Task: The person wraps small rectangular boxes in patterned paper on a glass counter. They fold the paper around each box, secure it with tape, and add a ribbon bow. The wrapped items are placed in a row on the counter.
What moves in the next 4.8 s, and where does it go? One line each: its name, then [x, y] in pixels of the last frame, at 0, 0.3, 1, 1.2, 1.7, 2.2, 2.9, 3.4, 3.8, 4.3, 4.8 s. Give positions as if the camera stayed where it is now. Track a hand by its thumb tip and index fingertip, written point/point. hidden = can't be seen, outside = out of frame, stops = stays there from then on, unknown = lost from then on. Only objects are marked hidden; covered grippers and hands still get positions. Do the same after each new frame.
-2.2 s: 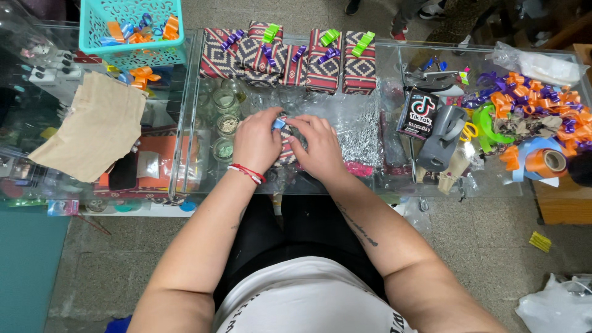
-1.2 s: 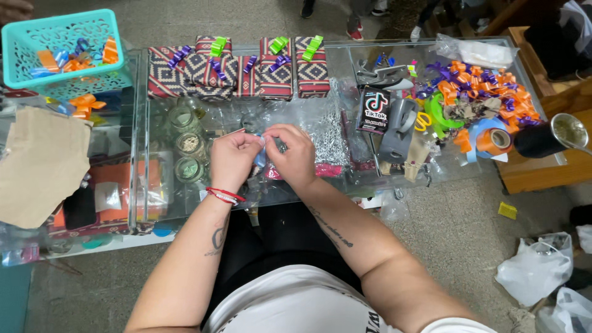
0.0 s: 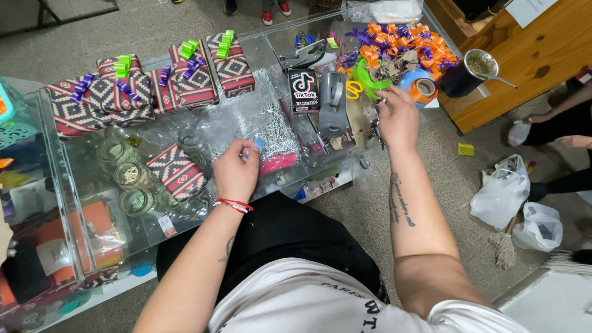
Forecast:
piece of clear tape: hidden hidden hidden [333, 130] [329, 144] [302, 142] [239, 159] [207, 154] [216, 167] [220, 163] [231, 164]
left hand: [255, 150]/[254, 150] [278, 140]/[278, 128] [326, 133]/[326, 127] [327, 131]/[325, 126] [326, 132]/[326, 126] [298, 140]/[301, 132] [234, 157]/[234, 153] [200, 151]/[204, 152] [208, 159]/[215, 158] [215, 167]/[215, 161] [218, 173]/[219, 173]
right hand: [382, 105]/[378, 94] [347, 121]/[346, 119] [340, 119]/[338, 116] [336, 127]/[335, 127] [331, 145]/[332, 144] [307, 147]/[304, 141] [249, 166]/[241, 161] [236, 162]/[226, 151] [215, 167]/[214, 164] [226, 164]/[231, 165] [237, 156]/[233, 161]

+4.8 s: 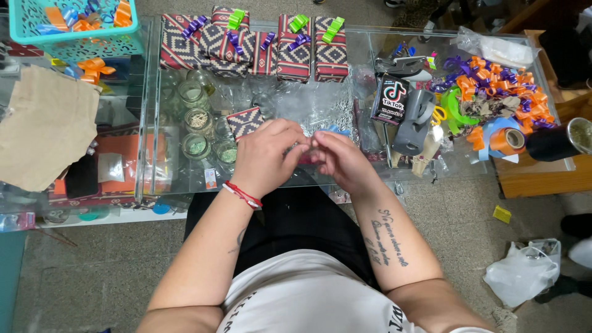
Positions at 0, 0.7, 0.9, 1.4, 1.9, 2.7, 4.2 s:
light blue ribbon bow: [339, 131] [333, 133] [322, 127] [310, 140] [301, 140] [277, 136] [248, 122]
piece of clear tape: [312, 142] [290, 132] [292, 131] hidden hidden hidden hidden
left hand: [303, 145]/[304, 145] [289, 135]/[285, 125] [289, 137]/[291, 127] [300, 140]/[307, 126] [303, 145]/[301, 131] [257, 133]/[256, 117] [243, 142]/[215, 114]
right hand: [316, 135]/[309, 140] [335, 138]/[336, 129] [333, 134]/[333, 124] [318, 134]/[314, 129] [308, 138]/[309, 130] [285, 127]/[284, 124] [258, 122]/[263, 120]

